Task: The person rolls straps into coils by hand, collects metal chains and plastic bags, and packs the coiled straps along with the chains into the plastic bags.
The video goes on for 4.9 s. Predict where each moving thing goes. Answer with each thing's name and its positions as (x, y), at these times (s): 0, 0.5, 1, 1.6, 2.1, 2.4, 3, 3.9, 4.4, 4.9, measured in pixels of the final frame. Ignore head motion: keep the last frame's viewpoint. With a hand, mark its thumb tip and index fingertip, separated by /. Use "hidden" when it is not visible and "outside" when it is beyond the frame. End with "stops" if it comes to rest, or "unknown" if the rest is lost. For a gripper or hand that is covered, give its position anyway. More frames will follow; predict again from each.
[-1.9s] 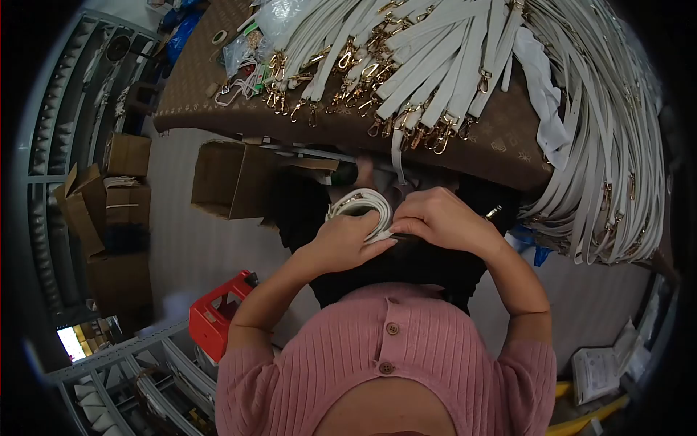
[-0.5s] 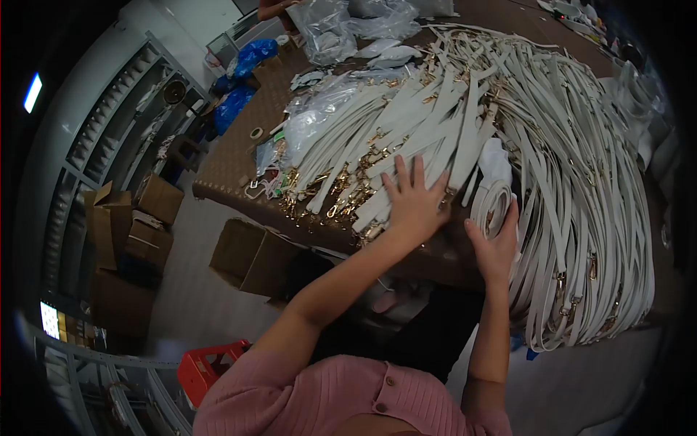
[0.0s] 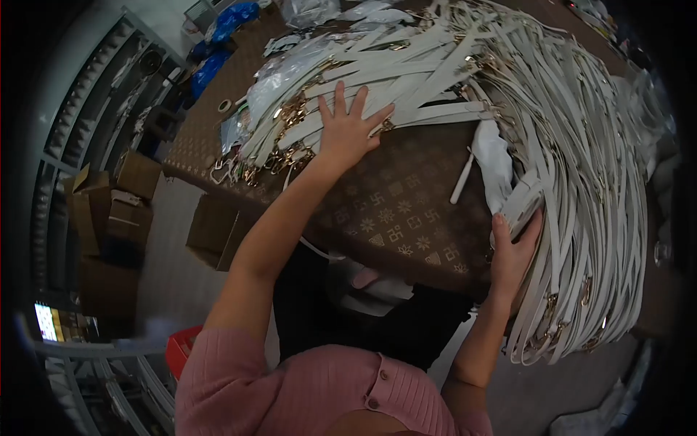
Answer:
coiled white strap: (521, 205) (515, 196) (514, 165) (550, 162) (556, 167) (556, 168) (557, 170) (551, 172) (529, 181) hidden
bunch of white straps with gold clasps: (381, 93) (370, 61) (360, 81) stops
white cloth: (493, 161) (493, 161) (493, 161) (493, 161) (499, 180) (444, 156) (404, 122) (396, 134) (356, 135) (356, 135)
white pen: (462, 180) (462, 180) (462, 180) (462, 180) (448, 203) (361, 165) (358, 150) (358, 150) hidden hidden
green lighter: hidden hidden hidden hidden hidden (490, 163) (430, 166) (393, 155) (373, 150) (373, 150)
left hand: (377, 136)/(393, 107) (368, 102)/(379, 76) (364, 141)/(369, 115) (446, 135)/(448, 130) (475, 166)/(473, 146) (422, 141)/(420, 119) (414, 162)/(431, 159) (409, 136)/(412, 121) (251, 231)/(247, 224) (301, 275)/(301, 275)
right hand: (494, 213)/(533, 203) (491, 203)/(534, 189) (499, 179)/(539, 153) (545, 164)/(551, 144) (563, 172)/(550, 152) (563, 170)/(549, 152) (567, 179)/(553, 151) (556, 175)/(550, 152) (518, 185)/(531, 158) unknown

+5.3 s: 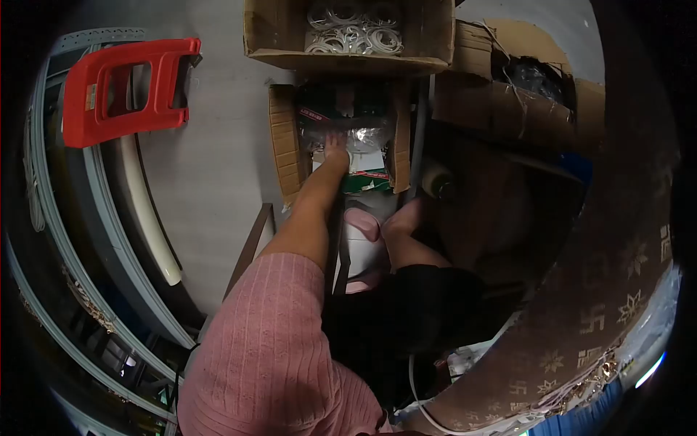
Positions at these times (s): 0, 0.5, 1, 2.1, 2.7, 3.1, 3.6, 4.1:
large clear plastic bag: (354, 138) (344, 159) (288, 153) hidden hidden hidden hidden hidden
bunch of gold chains: hidden (361, 133) (361, 133) (361, 133) (361, 133) (361, 133) (355, 137) (348, 142)
left hand: (346, 159)/(342, 141) (328, 177)/(329, 171) (201, 216)/(217, 175) (405, 334)/(431, 328) (340, 138)/(326, 134) (362, 131)/(338, 122) (365, 133)/(347, 125) (346, 129)/(346, 124)

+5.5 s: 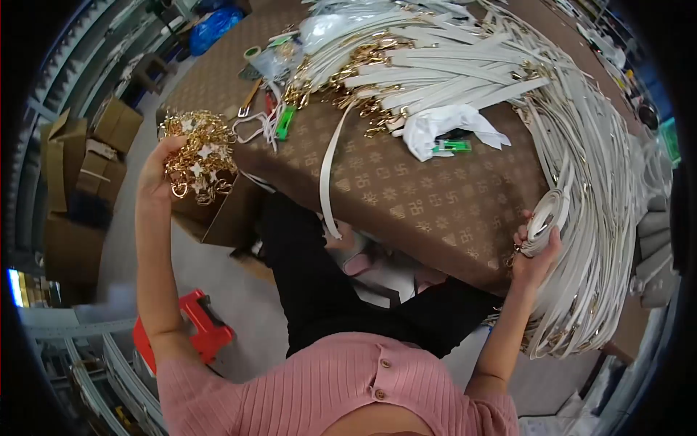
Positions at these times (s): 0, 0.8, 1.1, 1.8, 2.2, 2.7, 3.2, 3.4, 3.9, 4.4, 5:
coiled white strap: (544, 222) (553, 234) (549, 231) (547, 227) (550, 228) (550, 227) (549, 228) (549, 229) (549, 229) (546, 229) (553, 230)
bunch of gold chains: (199, 155) (501, 177) stops
small grey plastic pouch: (273, 61) (273, 61) (273, 61) (240, 79) (247, 79) stops
pack of small plastic bags: (327, 27) (327, 27) (327, 27) (327, 27) (329, 27) (331, 21) outside (323, 39) (328, 102) (368, 135) (456, 124)
left hand: (180, 139)/(190, 134) (527, 161)/(524, 123) (320, 48)/(310, 44) (281, 29)/(268, 30) (318, 33)/(301, 36) (335, 38)/(307, 37) outside (311, 31)/(300, 36) (313, 94)/(285, 74) (359, 184)/(365, 152) (416, 131)/(432, 99)
right hand: (555, 226)/(545, 208) (565, 246)/(552, 215) (562, 244)/(551, 214) (562, 240)/(550, 211) (563, 240)/(551, 211) (561, 242)/(550, 209) (560, 241)/(547, 210) (562, 242)/(550, 210) stops

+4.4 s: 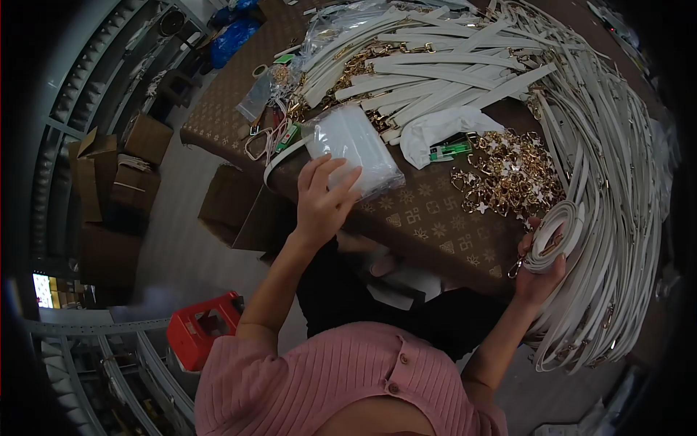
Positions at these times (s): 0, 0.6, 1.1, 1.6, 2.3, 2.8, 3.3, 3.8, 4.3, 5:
coiled white strap: (552, 237) (558, 239) (556, 242) (557, 240) (558, 241) (552, 241) (457, 253) (393, 262) (391, 260) (431, 234)
pack of small plastic bags: (355, 150) (427, 136) (536, 132) (530, 126) (516, 126) stops
small clear zip bag: hidden hidden hidden hidden (406, 15) (364, 157) (381, 160) (398, 175) (407, 176) (413, 201)
left hand: (355, 197)/(355, 167) (391, 146)/(399, 114) (501, 133)/(513, 121) (509, 133)/(516, 132) outside (382, 201)/(388, 185) (391, 213)/(393, 201) (402, 225)/(409, 215) (399, 180)/(399, 178) (435, 267)/(443, 264)
right hand: (564, 253)/(555, 214) (567, 257)/(555, 219) (569, 264)/(555, 222) (568, 263)/(554, 222) (566, 262)/(553, 223) (554, 262)/(549, 219) (443, 286)/(476, 221) (401, 295)/(404, 238) (400, 291)/(406, 239) (418, 269)/(475, 232)

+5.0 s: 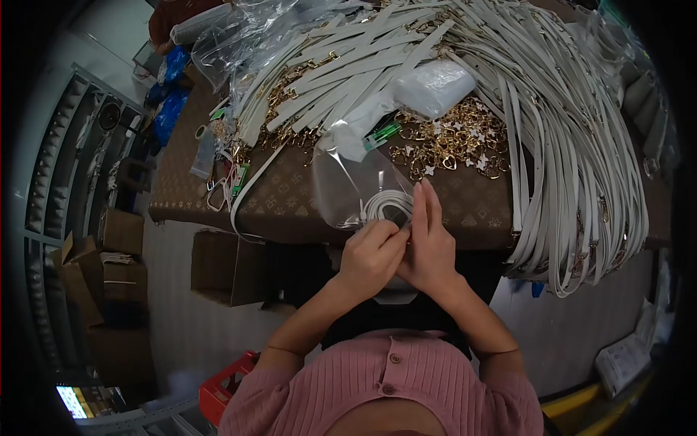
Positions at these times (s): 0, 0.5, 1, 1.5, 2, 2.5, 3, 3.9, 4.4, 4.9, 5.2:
coiled white strap: (388, 211) (353, 231) (354, 199) (336, 186) (325, 192) (325, 192) (325, 192) (325, 192) (324, 191) stops
small clear zip bag: (357, 187) (322, 214) (342, 195) (341, 188) (329, 201) (329, 201) (329, 201) (329, 200) (336, 195) (335, 192) (328, 188)
gold chain with white charms: hidden hidden hidden hidden hidden (474, 157) (482, 145) (457, 178) (374, 181) (319, 201) (333, 208)
left hand: (401, 237)/(406, 231) (332, 216)/(338, 202) (367, 209)/(375, 192) (361, 204)/(381, 202) (320, 272)/(334, 280) (306, 398)/(330, 413) (316, 425)/(343, 435) (351, 242)/(342, 238) (345, 222)/(338, 216) (333, 206)/(333, 201) (327, 200)/(329, 198)
right hand: (390, 247)/(422, 189) (371, 265)/(387, 211) (375, 237)/(382, 205) (367, 228)/(367, 209) (446, 142)/(453, 138) (481, 125)/(477, 123) (495, 115)/(489, 112) (473, 116)/(480, 126) (410, 135)/(406, 141) (332, 175)/(342, 175) (343, 220)/(345, 213)

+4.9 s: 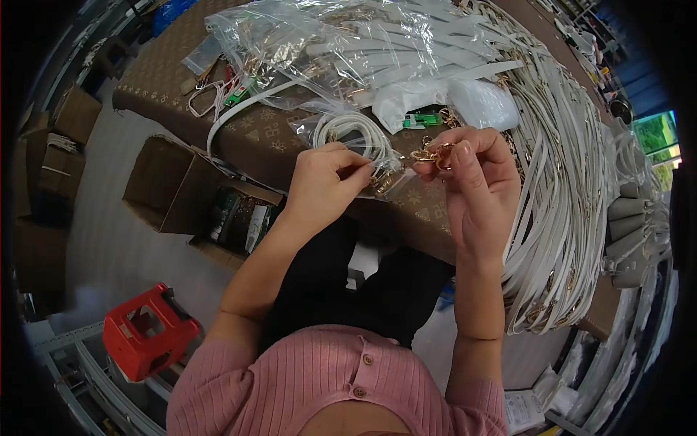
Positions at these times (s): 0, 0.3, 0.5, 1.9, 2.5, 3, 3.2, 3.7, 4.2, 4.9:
coiled white strap: (351, 144) (349, 140) (349, 145) hidden (432, 186) (414, 210) (341, 210) (208, 219) (184, 193) (226, 254)
small clear zip bag: (354, 153) (347, 145) (350, 148) (424, 182) (430, 178) (414, 202) (355, 199) (210, 213) (180, 190) (218, 242)
gold chain with white charms: (412, 166) (375, 173) hidden hidden (453, 180) (432, 202) (342, 210) (204, 188) (171, 183) (210, 235)
left hand: (364, 169)/(364, 163) (360, 160)/(360, 158) (370, 182)/(373, 171) (445, 176)/(456, 165) (395, 160)/(395, 155) (380, 177)/(384, 171) (294, 190)/(289, 186) (192, 211)/(190, 212) (150, 194)/(155, 194) (209, 202)/(207, 208)
right hand: (457, 148)/(454, 152) (380, 191)/(390, 185) (371, 202)/(369, 189) (466, 184)/(472, 181) (496, 181)/(502, 177) (461, 200)/(482, 198) (446, 207)/(468, 205) (424, 197)/(431, 203) (429, 188)/(434, 197) (431, 187)/(436, 198)

